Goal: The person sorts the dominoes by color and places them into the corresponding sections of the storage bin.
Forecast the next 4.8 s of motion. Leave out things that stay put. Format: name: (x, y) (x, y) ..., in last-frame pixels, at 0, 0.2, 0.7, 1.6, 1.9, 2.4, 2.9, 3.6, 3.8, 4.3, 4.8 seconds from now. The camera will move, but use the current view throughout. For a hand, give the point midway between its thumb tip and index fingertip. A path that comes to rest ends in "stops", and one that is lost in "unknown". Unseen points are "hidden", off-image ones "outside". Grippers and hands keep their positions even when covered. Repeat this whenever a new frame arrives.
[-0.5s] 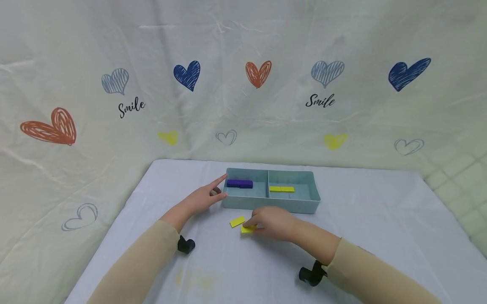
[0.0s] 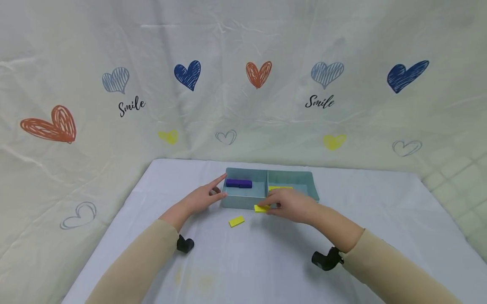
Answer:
yellow domino: (261, 209) (271, 198) (284, 185) (274, 186) stops
right hand: (270, 213) (280, 202) (293, 188) (283, 188) (281, 188) (281, 189) (282, 188) (287, 187) (289, 190) (292, 208) (283, 219)

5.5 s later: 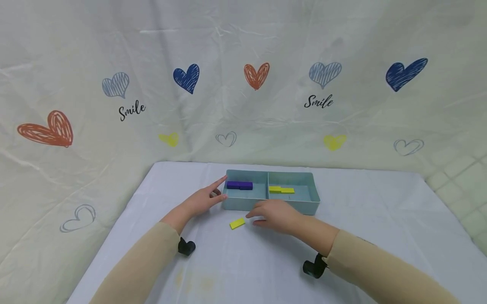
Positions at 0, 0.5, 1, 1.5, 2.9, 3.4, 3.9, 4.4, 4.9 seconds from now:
yellow domino: (237, 224) (237, 224) (237, 224) (237, 224) (265, 194) (283, 185) (288, 188) stops
right hand: (258, 224) (247, 225) (244, 226) (244, 227) (274, 197) (292, 189) (297, 193) stops

